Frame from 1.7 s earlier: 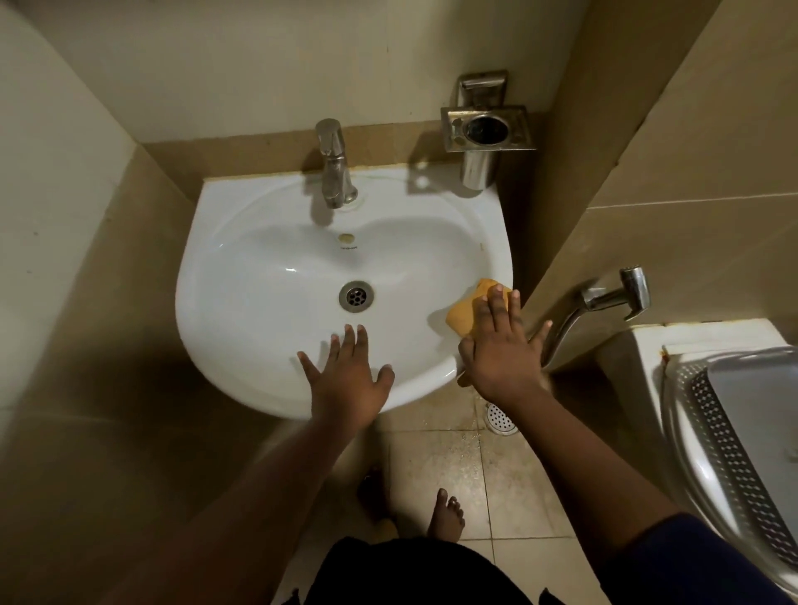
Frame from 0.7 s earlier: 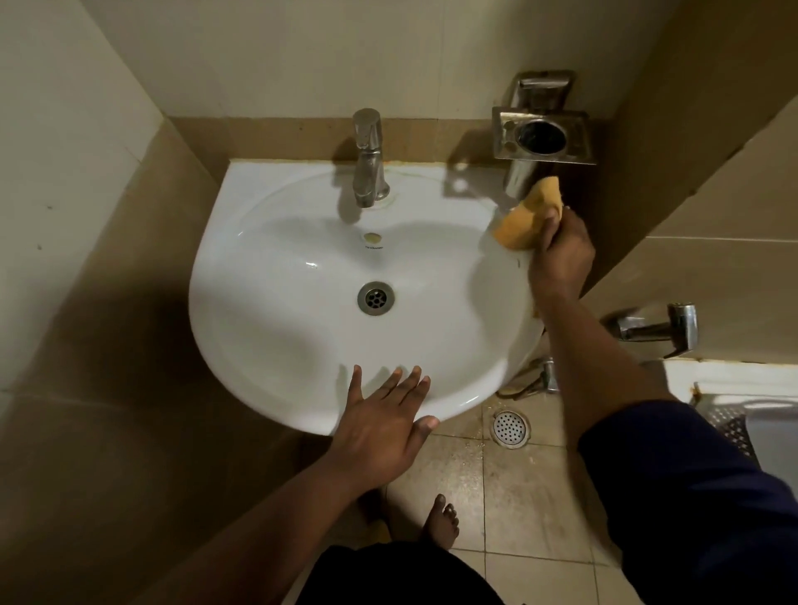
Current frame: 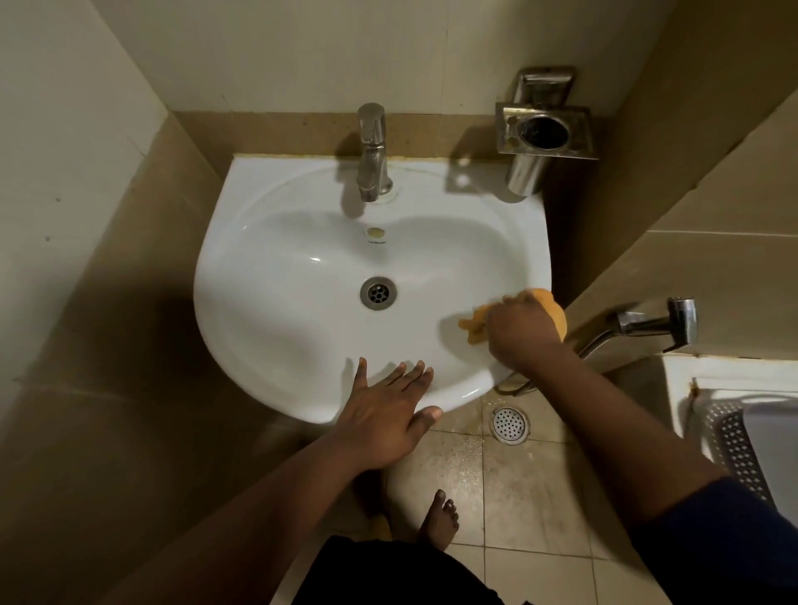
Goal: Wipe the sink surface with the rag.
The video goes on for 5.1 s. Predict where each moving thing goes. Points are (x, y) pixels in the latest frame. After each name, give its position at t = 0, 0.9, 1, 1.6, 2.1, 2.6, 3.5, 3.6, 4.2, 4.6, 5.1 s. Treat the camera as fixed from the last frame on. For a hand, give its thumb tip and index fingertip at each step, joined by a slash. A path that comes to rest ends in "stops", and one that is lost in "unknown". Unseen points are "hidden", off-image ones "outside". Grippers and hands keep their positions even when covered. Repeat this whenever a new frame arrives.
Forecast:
orange rag: (517, 317) (519, 270) (520, 277) (481, 373) (434, 397) (416, 397) (286, 379) (278, 373) (264, 371) (359, 400) (469, 384)
left hand: (437, 404)/(432, 362) (437, 405)/(432, 363) (435, 403)/(432, 362) (429, 405)/(420, 360) (327, 398)/(319, 360) (293, 394)/(301, 358) (220, 325)/(224, 295) (218, 314)/(220, 287) (226, 303)/(221, 272) (251, 345)/(232, 312) (355, 391)/(348, 342)
right hand: (497, 323)/(494, 320) (482, 275)/(474, 264) (480, 288)/(476, 281) (444, 402)/(443, 389) (411, 417)/(401, 389) (382, 425)/(374, 398) (251, 403)/(241, 356) (242, 395)/(233, 348) (251, 399)/(216, 365) (333, 426)/(303, 393) (457, 420)/(423, 385)

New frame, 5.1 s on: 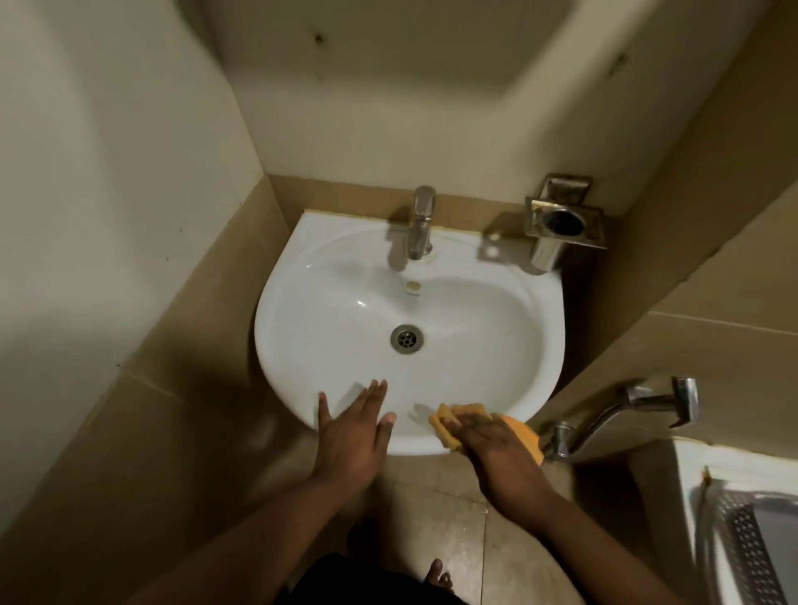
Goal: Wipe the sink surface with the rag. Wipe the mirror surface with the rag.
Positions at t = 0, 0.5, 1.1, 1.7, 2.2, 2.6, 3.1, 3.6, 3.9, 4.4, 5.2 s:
orange rag: (484, 429) (437, 277) (387, 29) outside hidden hidden hidden hidden hidden hidden hidden
left hand: (387, 416)/(381, 376) (386, 216)/(416, 230) outside unknown
right hand: (470, 461)/(443, 424) (468, 254)/(434, 233) outside unknown

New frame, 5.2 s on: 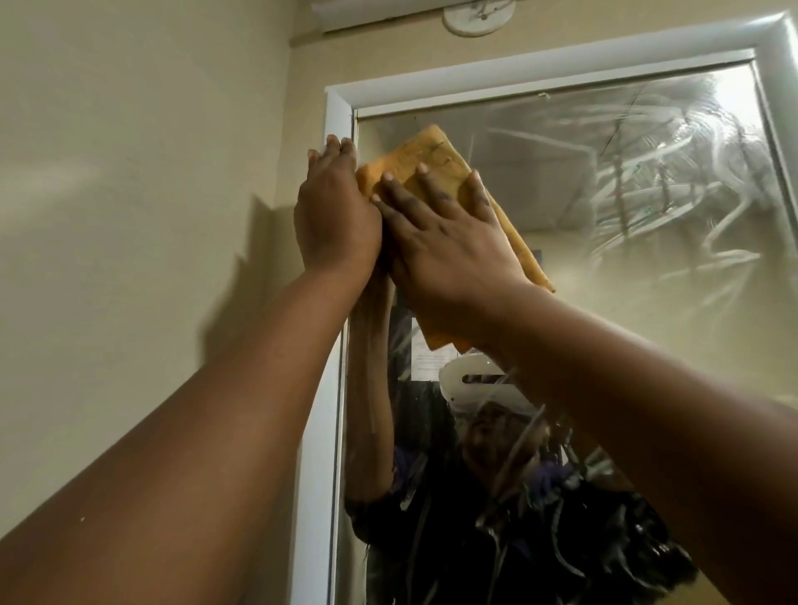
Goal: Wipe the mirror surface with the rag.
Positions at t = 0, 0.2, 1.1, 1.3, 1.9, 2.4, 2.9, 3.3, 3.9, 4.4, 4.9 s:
orange rag: (443, 222) (441, 218) (619, 150) (514, 162) (467, 257) (594, 222) (591, 266) (461, 303) (440, 289) (426, 423) (458, 386)
left hand: (344, 183)/(337, 129) (343, 177)/(329, 125) (330, 178)/(321, 139) (331, 179)/(320, 141) (329, 182)/(324, 145) (325, 183)/(319, 149) (327, 189)/(321, 154) (330, 188)/(321, 154) (332, 194)/(322, 160) (327, 196)/(323, 164) (327, 245)/(326, 214)
right hand: (378, 243)/(370, 182) (375, 232)/(364, 172) (560, 137)/(587, 76) (451, 153)/(461, 96) (395, 275)/(369, 222) (552, 226)/(551, 161) (513, 250)/(547, 183) (393, 309)/(385, 244) (372, 293)/(365, 225) (356, 484)/(352, 393) (391, 412)/(390, 339)

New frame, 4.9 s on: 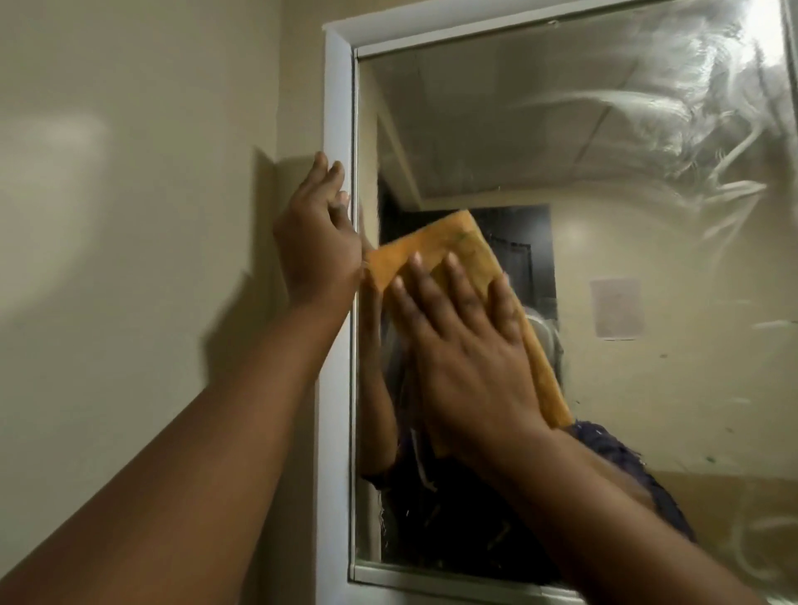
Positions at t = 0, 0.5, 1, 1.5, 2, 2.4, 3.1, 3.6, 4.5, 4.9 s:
orange rag: (464, 324) (445, 366) (454, 303) (449, 392) (444, 403) (449, 363) (449, 445) (459, 553) (557, 586) (481, 579)
left hand: (333, 192)/(330, 161) (336, 248)/(326, 214) (335, 315)/(327, 279) (336, 334)/(326, 297) (331, 354)/(325, 314) (332, 362)/(322, 322) (333, 440)/(313, 396) (333, 510)/(309, 459) (341, 539)/(311, 485) (343, 559)/(309, 501)
right hand: (401, 349)/(398, 283) (379, 400)/(377, 333) (399, 329)/(392, 262) (391, 422)/(381, 357) (382, 452)/(369, 380) (396, 401)/(383, 337) (398, 478)/(380, 408) outside/(376, 534) (489, 601)/(485, 506) outside/(408, 550)

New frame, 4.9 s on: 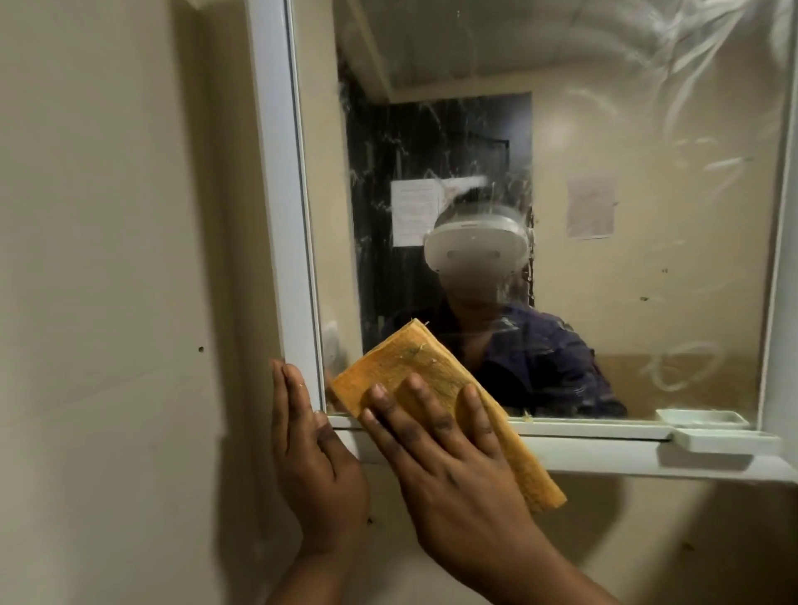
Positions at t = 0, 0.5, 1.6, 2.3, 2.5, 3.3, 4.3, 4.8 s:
orange rag: (439, 418) (455, 413) (595, 407) (563, 427) (496, 398) (529, 337) (518, 362) (628, 411)
left hand: (315, 411)/(279, 368) (311, 418)/(285, 371) (376, 423)/(307, 390) (449, 455)/(393, 403) (456, 454)/(409, 414) (508, 495)/(484, 433) (502, 498)/(482, 434) (518, 491)/(472, 423)
right hand: (409, 472)/(374, 402) (422, 470)/(384, 408) (534, 424)/(529, 350) (513, 464)/(483, 397) (453, 453)/(419, 395) (484, 380)/(454, 312) (465, 411)/(421, 356) (588, 455)/(552, 378)

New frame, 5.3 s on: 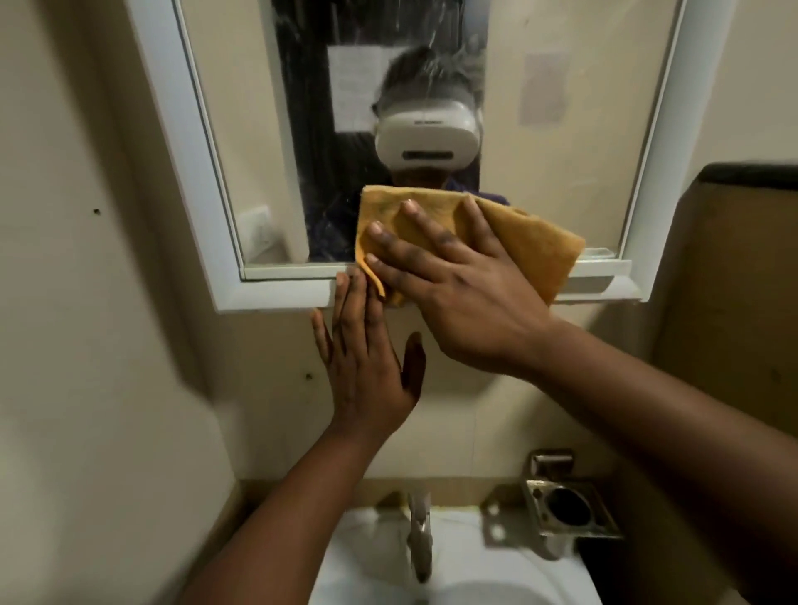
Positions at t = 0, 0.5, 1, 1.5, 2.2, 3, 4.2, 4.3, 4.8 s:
orange rag: (464, 247) (491, 293) (513, 257) (572, 235) (610, 226) (634, 205) (560, 117) (567, 95) (625, 94)
left hand: (414, 326)/(368, 274) (388, 331)/(345, 271) (413, 327)/(379, 257) (490, 322)/(452, 250) (502, 323)/(506, 239) (544, 291)/(545, 214) (528, 117)/(479, 45) (536, 106)/(484, 35) (594, 107)/(566, 29)
right hand: (421, 300)/(373, 251) (430, 326)/(423, 256) (460, 283)/(473, 214) (519, 243)/(560, 173) (542, 241)/(596, 169) (600, 226)/(621, 155) (478, 167)/(482, 79) (488, 132)/(500, 36) (538, 115)/(588, 11)

